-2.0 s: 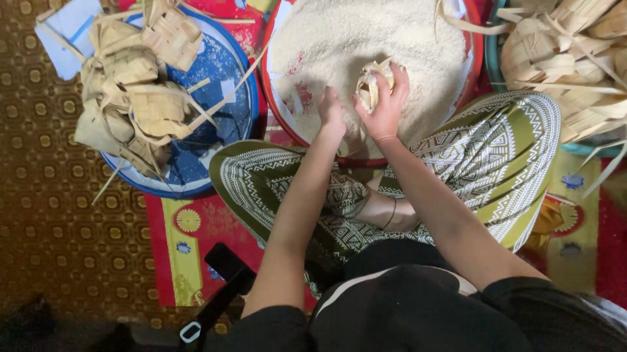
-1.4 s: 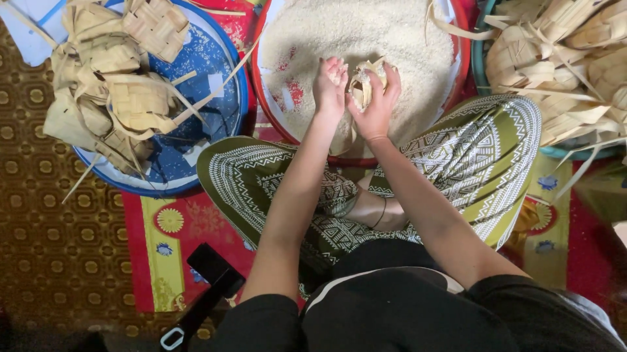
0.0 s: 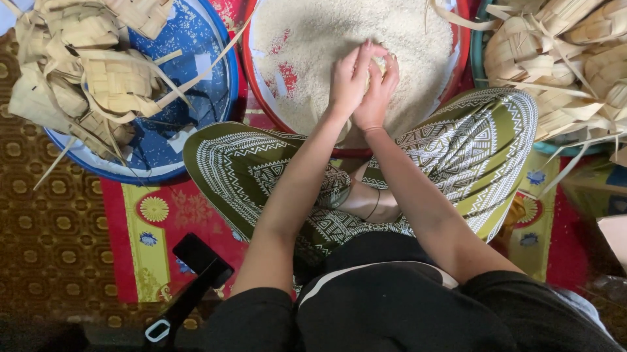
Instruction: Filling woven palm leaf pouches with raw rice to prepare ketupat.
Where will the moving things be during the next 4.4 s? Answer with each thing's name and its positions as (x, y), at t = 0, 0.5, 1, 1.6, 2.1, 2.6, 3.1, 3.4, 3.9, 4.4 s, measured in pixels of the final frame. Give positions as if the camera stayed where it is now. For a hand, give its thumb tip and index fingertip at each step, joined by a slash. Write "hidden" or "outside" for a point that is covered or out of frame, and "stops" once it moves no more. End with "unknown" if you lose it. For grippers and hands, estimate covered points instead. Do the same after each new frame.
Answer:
left hand: (362, 45)/(381, 51) (328, 52)/(339, 55) (350, 39)/(371, 44) (336, 55)/(343, 62) (340, 38)/(360, 46) (334, 56)/(336, 62) (318, 42)/(332, 46) (361, 39)/(371, 46) (342, 79)/(335, 80) (327, 31)/(347, 40)

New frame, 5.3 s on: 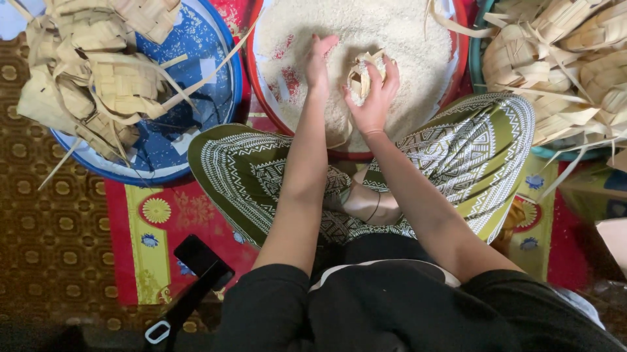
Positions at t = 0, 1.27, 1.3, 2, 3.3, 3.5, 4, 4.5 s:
left hand: (317, 37)/(339, 37) (315, 45)/(336, 44) (313, 47)/(334, 43) (334, 33)/(356, 37) (317, 33)/(335, 33) (318, 41)/(333, 38) (331, 27)/(349, 30) (328, 34)/(339, 35)

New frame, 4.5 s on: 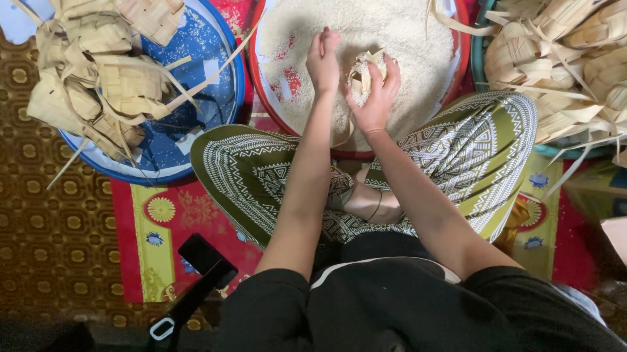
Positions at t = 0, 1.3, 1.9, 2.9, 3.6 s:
left hand: (330, 33)/(342, 34) (334, 28)/(352, 27) (324, 42)/(341, 37) (332, 49)/(343, 55) (358, 31)/(373, 39)

